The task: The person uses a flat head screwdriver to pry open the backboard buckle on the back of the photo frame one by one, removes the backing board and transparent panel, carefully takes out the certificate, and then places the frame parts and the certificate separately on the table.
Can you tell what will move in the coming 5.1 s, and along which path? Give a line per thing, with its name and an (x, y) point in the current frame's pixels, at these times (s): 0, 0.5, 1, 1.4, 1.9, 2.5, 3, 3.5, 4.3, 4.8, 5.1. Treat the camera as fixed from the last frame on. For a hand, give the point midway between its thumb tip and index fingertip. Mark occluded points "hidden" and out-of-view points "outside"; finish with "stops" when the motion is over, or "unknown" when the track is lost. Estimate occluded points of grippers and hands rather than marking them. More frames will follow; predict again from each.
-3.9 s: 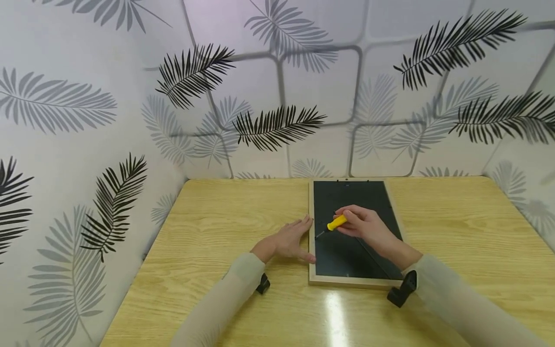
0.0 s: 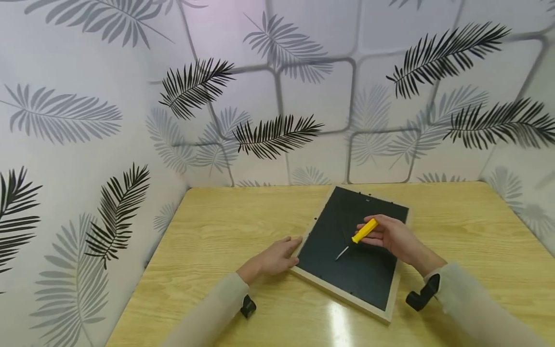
yellow-handled screwdriver: (360, 235) (357, 236) (352, 235) (342, 229) (338, 227) (340, 226) (339, 227) (338, 225) (330, 220) (330, 220) (324, 217)
wooden photo frame with black backing: (355, 247) (360, 253) (364, 251) (367, 246) stops
left hand: (301, 241) (299, 232) (306, 239) (307, 234) stops
right hand: (362, 215) (358, 221) (355, 222) (344, 218) (341, 219) (343, 219) (343, 219) (340, 218) (329, 211) (332, 205) (324, 205)

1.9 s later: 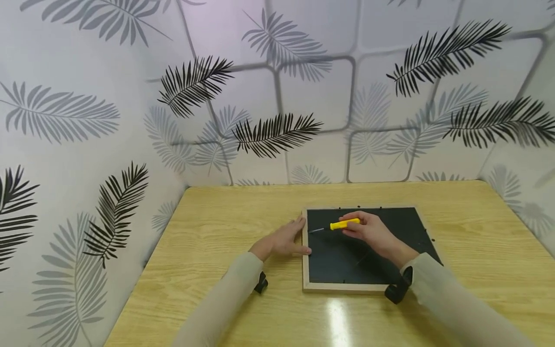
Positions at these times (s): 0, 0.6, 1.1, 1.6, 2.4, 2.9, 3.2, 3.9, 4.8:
yellow-handled screwdriver: (337, 226) (339, 225) (339, 226) (338, 224) (330, 219) (329, 219) (323, 216) (313, 215) (312, 211)
right hand: (340, 218) (342, 218) (342, 218) (340, 217) (329, 210) (332, 204) (323, 204) (310, 201) (308, 197)

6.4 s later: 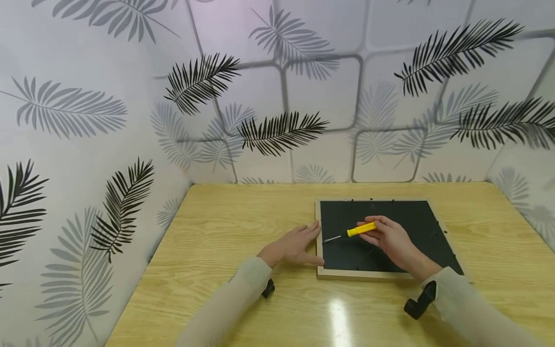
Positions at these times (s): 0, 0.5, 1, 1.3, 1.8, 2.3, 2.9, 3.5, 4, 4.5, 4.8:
yellow-handled screwdriver: (355, 231) (356, 230) (355, 231) (356, 231) (358, 229) (354, 232) (355, 230) (352, 228) (351, 228) (337, 223) (340, 221)
right hand: (363, 216) (365, 215) (364, 216) (364, 216) (367, 215) (364, 218) (364, 215) (361, 213) (358, 213) (337, 207) (339, 203)

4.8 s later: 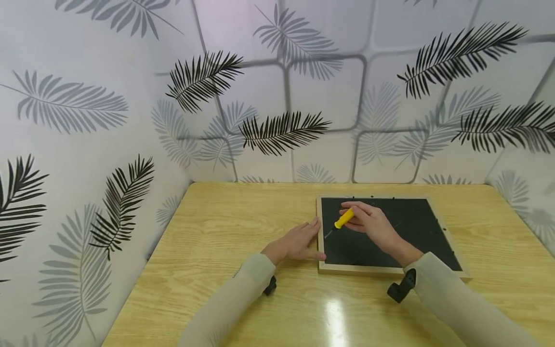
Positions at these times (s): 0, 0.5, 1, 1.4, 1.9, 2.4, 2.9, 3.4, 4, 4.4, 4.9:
yellow-handled screwdriver: (341, 222) (338, 220) (332, 220) (345, 221) (330, 220) (332, 219) (338, 212) (365, 211) (368, 219) (370, 220) (358, 224)
wooden photo frame with black backing: (382, 233) (382, 233) (382, 233) (382, 233) (382, 233) (382, 233) (382, 234) (369, 241) (370, 251) (367, 251) (373, 256)
right hand: (341, 204) (338, 206) (332, 204) (346, 206) (327, 205) (329, 204) (337, 196) (369, 194) (374, 201) (371, 205) (361, 213)

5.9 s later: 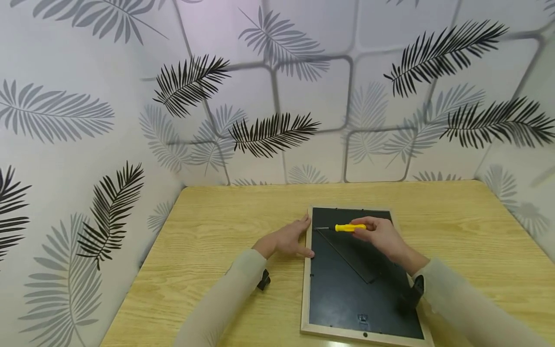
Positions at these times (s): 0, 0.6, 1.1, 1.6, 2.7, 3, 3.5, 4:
yellow-handled screwdriver: (343, 227) (345, 231) (343, 228) (343, 231) (330, 216) (334, 221) (326, 217) (317, 212)
right hand: (349, 222) (351, 224) (349, 222) (349, 223) (330, 202) (336, 207) (324, 204) (312, 198)

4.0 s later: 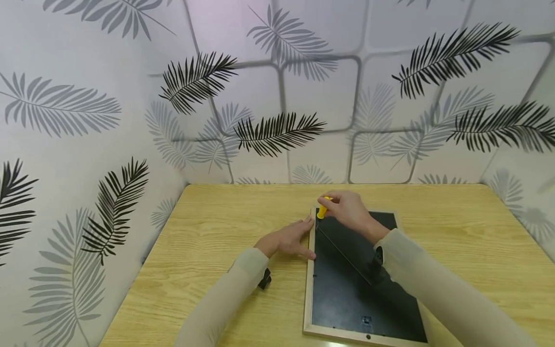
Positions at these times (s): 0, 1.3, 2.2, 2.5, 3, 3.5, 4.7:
yellow-handled screwdriver: (322, 212) (323, 217) (360, 230) (362, 243) (361, 238) (361, 235) (353, 229)
wooden photo frame with black backing: (362, 267) (367, 265) (366, 265) (369, 251) (369, 235) (370, 230) (369, 230)
right hand: (317, 198) (317, 204) (365, 212) (370, 226) (371, 225) (370, 224) (357, 218)

